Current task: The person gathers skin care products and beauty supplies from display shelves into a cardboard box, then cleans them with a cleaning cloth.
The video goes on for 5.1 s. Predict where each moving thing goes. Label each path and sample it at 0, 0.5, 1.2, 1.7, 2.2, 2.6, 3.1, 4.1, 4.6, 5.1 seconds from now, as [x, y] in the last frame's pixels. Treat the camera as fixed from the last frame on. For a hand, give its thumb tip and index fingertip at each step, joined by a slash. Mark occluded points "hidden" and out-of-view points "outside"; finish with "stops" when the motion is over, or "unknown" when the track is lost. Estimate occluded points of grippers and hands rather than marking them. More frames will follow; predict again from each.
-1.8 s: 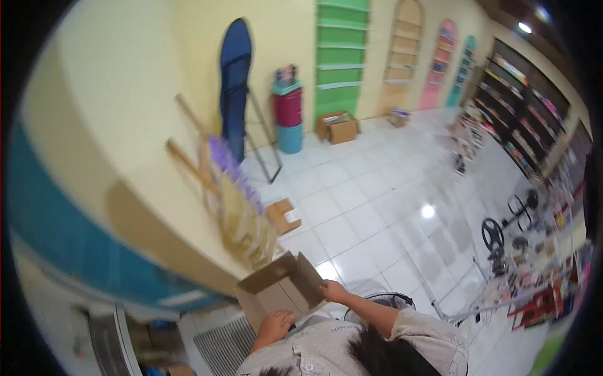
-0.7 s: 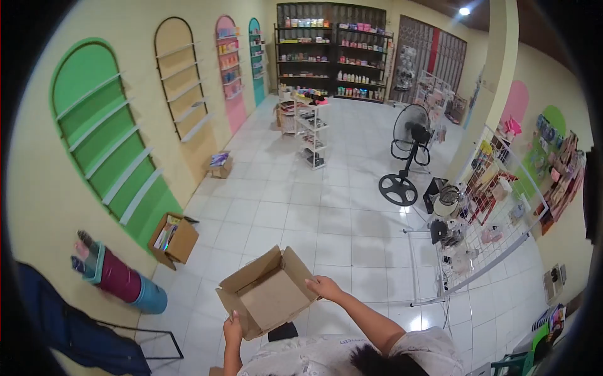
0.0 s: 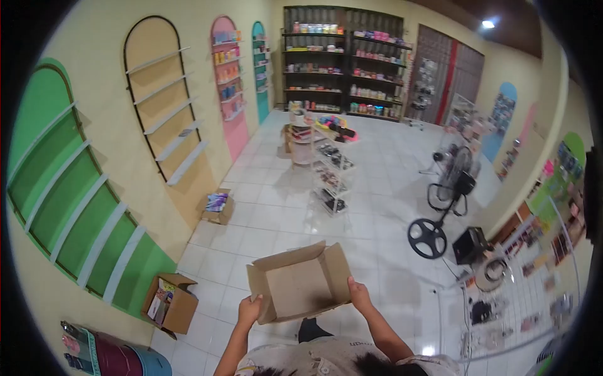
shallow open cardboard box: [300, 282] [258, 197] [270, 145] [256, 118] [258, 113] [256, 124] [251, 138] stops
gray cleaning cloth: [185, 133] [185, 133] [185, 133] [185, 133] [185, 133] [208, 119] [240, 125] [242, 145] [249, 127] [253, 119]
deep brown cardboard box: [289, 137] [289, 137] [289, 137] [289, 137] [289, 137] [289, 137] [289, 137] [295, 132] [301, 131] [301, 131]
left hand: [261, 296]/[260, 299] [237, 215]/[234, 220] [217, 136]/[212, 132] [193, 133]/[185, 127] [188, 137]/[184, 133] [209, 119]/[206, 121] [239, 126]/[237, 126] [240, 145]/[240, 145] [248, 130]/[247, 129] [234, 112]/[231, 110]
right hand: [351, 278]/[345, 288] [289, 184]/[294, 194] [290, 142]/[291, 145] [273, 115]/[274, 117] [271, 110]/[272, 112] [268, 121]/[268, 122] [262, 135]/[261, 136] [285, 132]/[286, 130] [254, 125]/[252, 123] [254, 119]/[254, 118]

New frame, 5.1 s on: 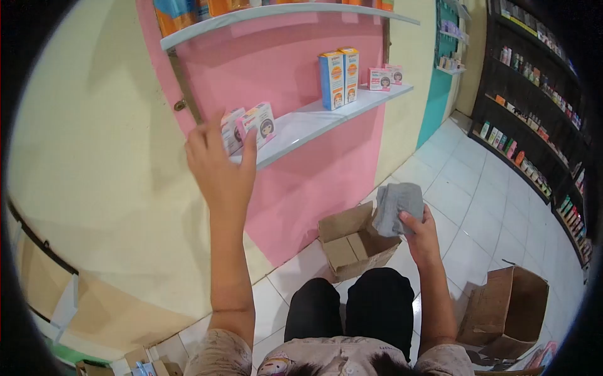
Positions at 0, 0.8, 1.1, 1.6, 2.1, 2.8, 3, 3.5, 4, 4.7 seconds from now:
gray cleaning cloth: [398, 208] [332, 238] [346, 238] [335, 249] [341, 240] [338, 243] [336, 245] [322, 264] [390, 235] [416, 219]
pink and white compact powder box: [258, 125] [318, 241] [329, 244] [319, 245] [314, 240] [305, 246] [316, 253] [321, 240] [324, 230] hidden
left hand: [250, 135]/[226, 116] [288, 224]/[323, 209] [308, 220]/[327, 210] [306, 230]/[316, 206] [305, 239]/[297, 217] [297, 245]/[310, 215] [287, 238]/[315, 221] [297, 236]/[325, 220] [320, 216]/[327, 209] [345, 247]/[342, 246]
right hand: [403, 213]/[407, 198] [338, 254]/[332, 237] [349, 244]/[345, 231] [338, 256]/[331, 242] [329, 252]/[333, 238] [334, 246]/[333, 236] [337, 248]/[332, 235] [329, 266]/[318, 254] [379, 233]/[384, 220] [409, 218]/[416, 207]

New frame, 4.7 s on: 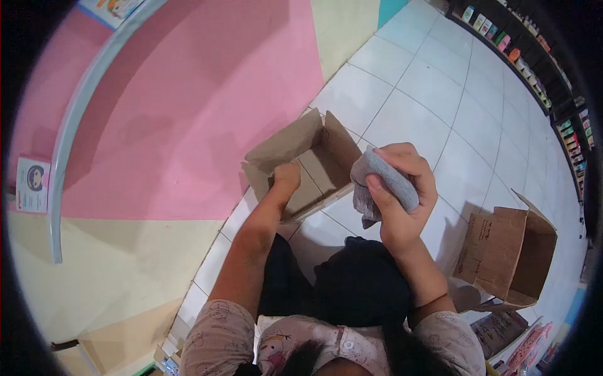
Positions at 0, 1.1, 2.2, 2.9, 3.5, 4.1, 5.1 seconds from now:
gray cleaning cloth: [382, 185] [367, 197] [236, 336] [220, 328] [213, 338] [217, 321] [220, 322]
pink and white compact powder box: [33, 185] [33, 185] [191, 257] [213, 266] [202, 283] [193, 295] [203, 262]
left hand: [296, 176]/[293, 175] [279, 174]/[276, 163] [170, 299]/[144, 234] [158, 285]/[190, 242] [161, 313]/[187, 264] [152, 321]/[169, 267] [157, 285]/[162, 254]
right hand: [364, 181]/[378, 158] [359, 189]/[370, 166] [233, 336]/[213, 323] [215, 321]/[204, 319] [205, 334]/[198, 332] [212, 315]/[195, 313] [212, 321]/[194, 307]

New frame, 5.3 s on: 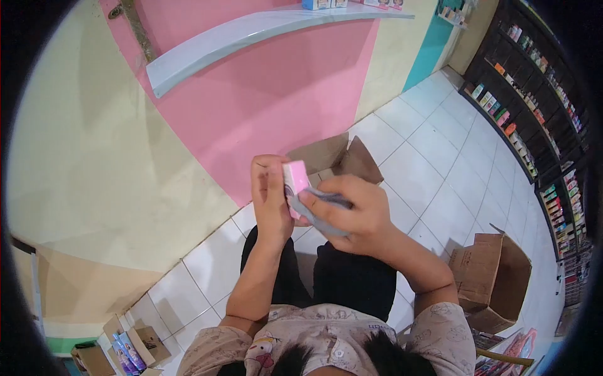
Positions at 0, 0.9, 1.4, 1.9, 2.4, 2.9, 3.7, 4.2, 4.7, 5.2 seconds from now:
gray cleaning cloth: [318, 211] [310, 191] [396, 209] [414, 200] [421, 199] [417, 201] [398, 206] [411, 210] [422, 162] [387, 219]
pink and white compact powder box: [296, 186] [287, 196] [324, 180] [290, 177] [292, 179] [298, 176] [302, 179] stops
blue, white and orange sunscreen box: [339, 4] [339, 4] [339, 4] [339, 4] [339, 4] [339, 4] [339, 4] outside [366, 158] [332, 174]
blue, white and orange sunscreen box: [317, 5] [317, 5] [317, 5] [317, 5] [317, 5] [317, 5] outside outside [327, 181] [308, 220]
left hand: [271, 164]/[282, 163] [257, 169]/[306, 146] [330, 194]/[315, 173] [304, 188]/[301, 180] [306, 185]/[306, 183] [317, 181]/[316, 174] outside outside [368, 192]/[360, 163] [329, 197]/[334, 183]
right hand: [314, 217]/[307, 194] [307, 200]/[303, 179] [391, 204]/[394, 192] [404, 208]/[407, 188] [410, 209]/[414, 186] [409, 200]/[408, 186] [393, 195]/[394, 185] [404, 199]/[408, 188] [411, 169]/[416, 142] [379, 214]/[383, 193]

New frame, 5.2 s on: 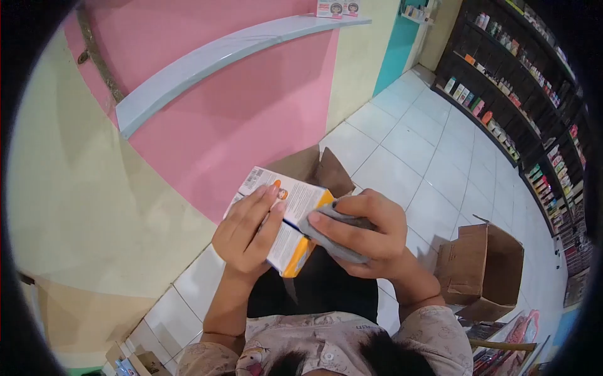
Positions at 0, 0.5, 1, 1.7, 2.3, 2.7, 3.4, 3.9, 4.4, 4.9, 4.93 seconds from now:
gray cleaning cloth: [334, 232] [334, 227] [309, 222] [315, 237] [314, 249] [311, 230] [321, 233] [290, 177] [295, 180] [321, 201] [320, 201]
blue, white and orange sunscreen box: [287, 193] [295, 214] [305, 231] [304, 244] [292, 241] [295, 245] [280, 208] [270, 178] [281, 191] [287, 198] [287, 198]
blue, white and orange sunscreen box: [273, 237] [266, 248] [273, 232] [272, 234] [259, 228] [262, 228] [259, 225] [248, 185] [262, 197] [240, 213] [241, 215]
left hand: [282, 215]/[282, 203] [286, 232]/[261, 205] [295, 240]/[281, 194] [290, 237]/[285, 210] [280, 234]/[278, 205] [282, 235]/[282, 203] [262, 204]/[265, 196] [259, 173]/[247, 165] [270, 185]/[263, 177] [250, 195]/[243, 191] [251, 196]/[244, 193]
right hand: [329, 227]/[324, 208] [319, 232]/[316, 204] [311, 237]/[300, 212] [311, 253]/[307, 233] [316, 256]/[304, 237] [313, 237]/[303, 216] [301, 244]/[316, 217] [281, 200]/[293, 173] [289, 189]/[297, 183] [306, 196]/[309, 190] [304, 196]/[305, 189]

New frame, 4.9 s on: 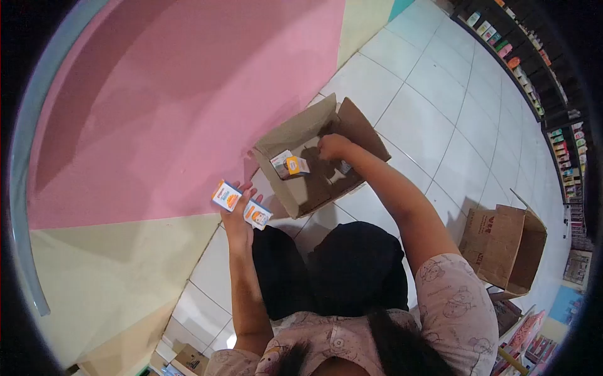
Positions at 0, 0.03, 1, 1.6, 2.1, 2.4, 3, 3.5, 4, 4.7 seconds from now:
gray cleaning cloth: [341, 165] [340, 166] [346, 173] [327, 187] [325, 189] [318, 193] [315, 197] [316, 187] [328, 200] [309, 259]
blue, white and orange sunscreen box: [297, 165] [297, 165] [324, 175] [310, 185] [307, 188] [301, 194] [290, 192] [295, 194] [295, 194] hidden
blue, white and orange sunscreen box: [241, 205] [242, 206] [269, 209] [270, 208] [270, 209] [271, 208] [273, 207] [272, 210] [287, 222] [307, 244]
left hand: [249, 192]/[238, 183] [250, 193]/[240, 184] [277, 199]/[267, 190] [277, 197]/[267, 189] [278, 198]/[267, 189] [277, 196]/[267, 188] [280, 196]/[270, 188] [278, 197]/[270, 189] [272, 207]/[263, 180] [267, 220]/[297, 199]
right hand: [322, 161]/[324, 150] [319, 162]/[319, 150] [323, 168]/[329, 162] [307, 185]/[316, 173] [306, 182]/[302, 165] [299, 185]/[299, 170] [291, 192]/[307, 182] [294, 187]/[301, 170] [325, 194]/[321, 158] [317, 258]/[291, 255]

